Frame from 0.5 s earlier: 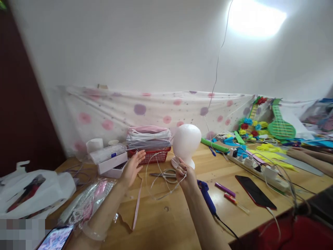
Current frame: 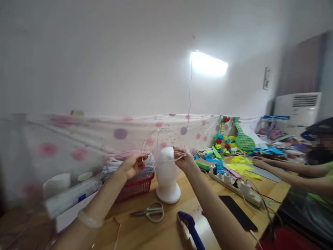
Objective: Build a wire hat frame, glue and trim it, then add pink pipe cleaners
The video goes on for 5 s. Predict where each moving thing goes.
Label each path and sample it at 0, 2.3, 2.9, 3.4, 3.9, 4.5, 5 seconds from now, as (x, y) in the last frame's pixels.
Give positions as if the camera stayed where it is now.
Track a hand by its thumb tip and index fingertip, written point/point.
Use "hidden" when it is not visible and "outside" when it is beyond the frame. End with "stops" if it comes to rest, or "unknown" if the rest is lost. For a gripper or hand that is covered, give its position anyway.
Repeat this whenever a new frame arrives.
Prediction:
wire hat frame: (162, 144) (177, 153) (176, 154) (178, 155) (176, 153) (174, 155) (173, 155)
right hand: (177, 144)/(174, 144) (185, 162)/(186, 165) (187, 167)/(186, 164) (189, 166)/(186, 165) (189, 155)/(184, 159) (188, 159)/(187, 160) (177, 165)/(176, 166)

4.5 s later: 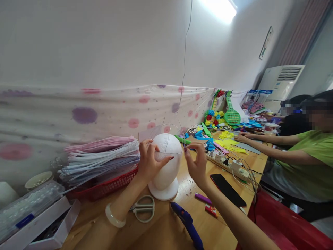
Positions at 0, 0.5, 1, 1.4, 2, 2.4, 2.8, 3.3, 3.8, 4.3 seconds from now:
wire hat frame: (165, 142) (165, 143) (166, 141) (166, 139) (167, 138) (165, 128) (157, 114) outside hidden outside
left hand: (169, 155)/(158, 151) (165, 154)/(158, 154) (165, 156)/(158, 156) (156, 151)/(143, 141) (162, 153)/(148, 138) (163, 145)/(154, 134) (131, 106)/(134, 120) outside outside outside
right hand: (184, 148)/(183, 147) (171, 157)/(170, 159) (169, 159)/(170, 161) (183, 145)/(184, 139) (175, 148)/(176, 138) unknown

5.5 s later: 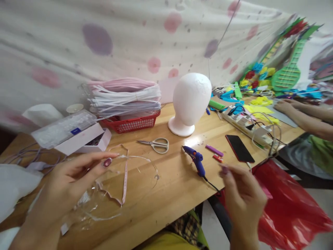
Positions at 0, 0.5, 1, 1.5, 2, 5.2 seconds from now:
wire hat frame: (119, 186) (106, 191) (107, 170) (126, 180) (132, 188) (125, 179)
white-handled scissors: (155, 144) (153, 143) (161, 143) (175, 154) (171, 154) (188, 172)
left hand: (109, 159)/(114, 156) (104, 172)/(112, 169) (99, 170)/(103, 166) (103, 162)/(99, 159) (113, 164)/(114, 160) (107, 162)/(107, 153)

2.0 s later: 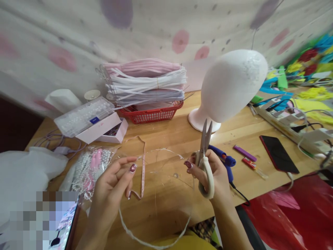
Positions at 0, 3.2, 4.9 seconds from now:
wire hat frame: (158, 194) (157, 194) (196, 228)
white-handled scissors: (203, 160) (229, 188) (238, 169)
left hand: (135, 164)/(135, 157) (133, 170)/(134, 158) (156, 149)/(148, 176)
right hand: (185, 164)/(198, 162) (220, 208)/(237, 188) (214, 181)/(224, 174)

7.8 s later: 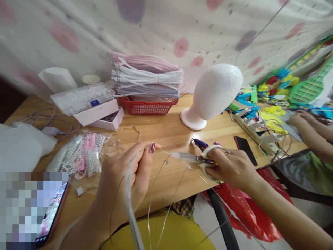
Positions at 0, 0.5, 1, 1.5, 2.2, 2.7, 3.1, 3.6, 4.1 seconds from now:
wire hat frame: (166, 205) (164, 205) (171, 206) (167, 204) (170, 204) (171, 201) (169, 199) (172, 195) (179, 193)
white-handled scissors: (200, 160) (203, 160) (203, 160) (202, 159) (201, 160) (201, 160) (210, 153) (209, 163) (211, 161)
left hand: (149, 147)/(159, 148) (149, 148)/(157, 148) (154, 151)/(161, 152) (152, 150)/(160, 151) (153, 151)/(159, 149) (153, 150)/(161, 148) (148, 148)/(154, 144) (148, 152)/(155, 144) (151, 157)/(160, 148)
right hand: (207, 158)/(208, 161) (212, 159)/(209, 160) (208, 158)/(208, 161) (209, 157)/(209, 160) (211, 159)/(209, 160) (208, 158)/(208, 160) (212, 153)/(218, 157) (222, 164)/(217, 164) (222, 159)/(219, 164)

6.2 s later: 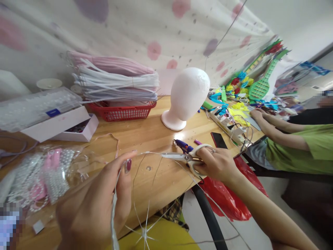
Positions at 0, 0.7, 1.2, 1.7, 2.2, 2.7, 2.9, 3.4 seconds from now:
wire hat frame: (159, 207) (137, 203) (137, 199) (134, 195) (134, 196) (129, 189) (131, 189) (143, 178)
white-handled scissors: (189, 158) (176, 149) (187, 151) (184, 151) (184, 146) (179, 146) (180, 151) (173, 152)
left hand: (128, 165)/(133, 153) (104, 156)/(113, 150) unknown
right hand: (197, 155)/(198, 160) (172, 152)/(185, 154) (163, 162)/(175, 155) (163, 156)/(172, 155) (161, 153)/(176, 158) (164, 150)/(176, 153) (168, 155)/(179, 155) (176, 155)/(176, 151)

